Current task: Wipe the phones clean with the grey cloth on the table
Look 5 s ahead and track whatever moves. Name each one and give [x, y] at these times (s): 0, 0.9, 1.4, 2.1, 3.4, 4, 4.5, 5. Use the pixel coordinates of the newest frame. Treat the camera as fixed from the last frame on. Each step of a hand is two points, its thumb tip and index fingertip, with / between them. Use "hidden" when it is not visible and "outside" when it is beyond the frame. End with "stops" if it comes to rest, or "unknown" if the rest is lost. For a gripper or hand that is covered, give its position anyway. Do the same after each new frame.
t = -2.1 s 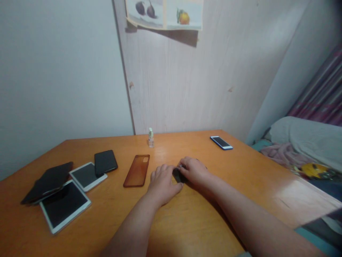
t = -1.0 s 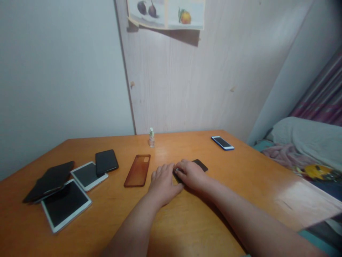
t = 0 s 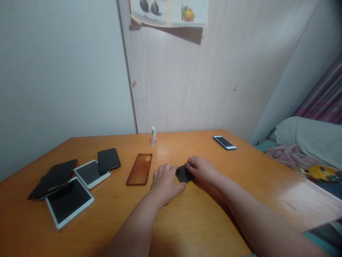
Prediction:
small grey cloth: [186, 166] [194, 164] [199, 162] [200, 162] [198, 169] [203, 168] [200, 172] [201, 172]
right hand: [189, 167]/[188, 168] [196, 166]/[195, 167] [199, 164]/[199, 165] [200, 165]/[200, 166] [201, 170]/[200, 170] [206, 170]/[205, 170] [205, 175]/[203, 176] [205, 177]/[203, 176]

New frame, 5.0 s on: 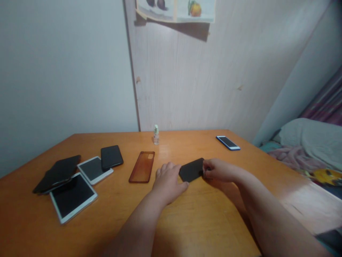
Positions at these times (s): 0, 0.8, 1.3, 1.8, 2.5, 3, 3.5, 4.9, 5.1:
small grey cloth: [204, 171] [204, 165] [204, 165] [206, 163] [209, 166] [208, 166] [208, 166] [205, 163] [200, 167]
left hand: [187, 183]/[183, 171] [187, 183]/[183, 171] [188, 184]/[183, 171] [188, 183]/[183, 171] [188, 182]/[181, 169] [188, 183]/[181, 167] [187, 179]/[180, 166] [195, 181]/[185, 169] [195, 181]/[185, 169]
right hand: [208, 176]/[206, 176] [206, 165]/[205, 164] [206, 164]/[206, 163] [207, 161]/[208, 162] [212, 167]/[211, 166] [206, 168]/[212, 167] [206, 168]/[213, 167] [203, 164]/[207, 165] [201, 167]/[205, 167]

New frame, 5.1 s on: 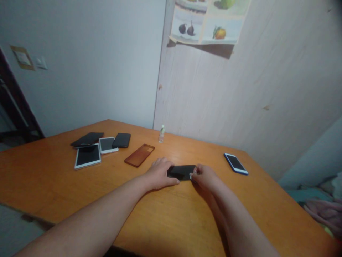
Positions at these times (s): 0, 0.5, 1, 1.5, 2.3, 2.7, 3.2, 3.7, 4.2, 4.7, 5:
small grey cloth: [192, 175] [192, 175] [197, 171] [197, 171] [197, 169] [198, 168] [191, 167] [190, 167] [186, 169] [194, 168] [191, 170]
left hand: [178, 183]/[175, 170] [179, 183]/[175, 170] [181, 184]/[176, 171] [182, 186]/[176, 173] stops
right hand: [193, 176]/[197, 176] [194, 174]/[196, 176] [196, 171]/[199, 174] [196, 169]/[199, 173] [196, 167]/[199, 172] [197, 166]/[199, 170] [192, 165]/[196, 169] [191, 165]/[196, 169] [186, 167]/[192, 171] [192, 166]/[198, 171] [191, 170]/[197, 173]

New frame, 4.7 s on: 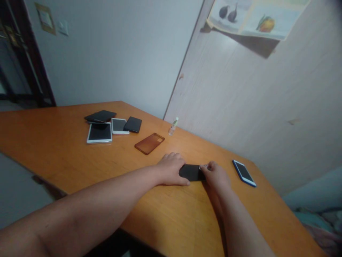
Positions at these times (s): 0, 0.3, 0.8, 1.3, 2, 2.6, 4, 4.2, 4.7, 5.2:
small grey cloth: [202, 168] [198, 169] [207, 172] [206, 173] [207, 179] [211, 180] [206, 173] [199, 172] [206, 170] [204, 169]
left hand: [190, 185]/[184, 169] [190, 185]/[185, 168] [190, 185]/[185, 168] [190, 185]/[184, 169] [190, 185]/[186, 168] [190, 186]/[185, 168] [185, 180]/[185, 165] stops
right hand: [200, 165]/[205, 172] [199, 169]/[204, 173] [205, 170]/[210, 175] [204, 173]/[210, 178] [204, 178]/[210, 181] [207, 177]/[214, 182] [205, 175]/[208, 177] [199, 174]/[201, 174] [204, 169]/[206, 170] [205, 168]/[207, 169]

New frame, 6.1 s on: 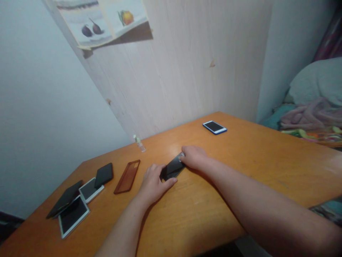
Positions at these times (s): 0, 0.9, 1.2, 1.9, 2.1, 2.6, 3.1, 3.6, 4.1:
black smartphone: [175, 166] [174, 168] [176, 167] [177, 169] [177, 169] [175, 171] [173, 175] [174, 171] [177, 166]
small grey cloth: [182, 156] [178, 157] [182, 152] [181, 155] [180, 155] [176, 158] [169, 167] [177, 162] [185, 157]
left hand: [175, 180]/[168, 168] [176, 180]/[168, 168] [178, 180]/[170, 168] [177, 182]/[171, 169] [177, 181]/[171, 168] [178, 182]/[165, 161] [178, 182]/[163, 160] [178, 182]/[169, 168] [178, 182]/[170, 169]
right hand: [181, 157]/[184, 154] [178, 157]/[182, 154] [181, 153]/[185, 150] [178, 156]/[183, 153] [178, 155]/[183, 154] [174, 159]/[179, 157] [168, 166]/[174, 164] [176, 163]/[182, 162] [182, 159]/[188, 159]

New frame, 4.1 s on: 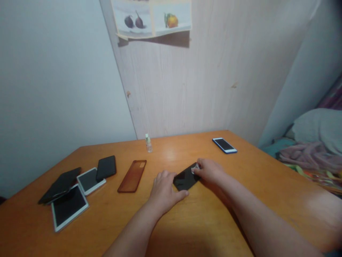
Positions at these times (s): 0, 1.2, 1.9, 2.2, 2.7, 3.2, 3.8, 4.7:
small grey cloth: [195, 169] [203, 173] [198, 178] [200, 171] [191, 173] [187, 173] [196, 162] [200, 163]
right hand: [192, 171]/[197, 171] [202, 176]/[205, 175] [200, 180]/[201, 178] [200, 173]/[203, 172] [191, 174]/[195, 174] [187, 173]/[192, 173] [192, 162]/[199, 165] [197, 163]/[203, 167]

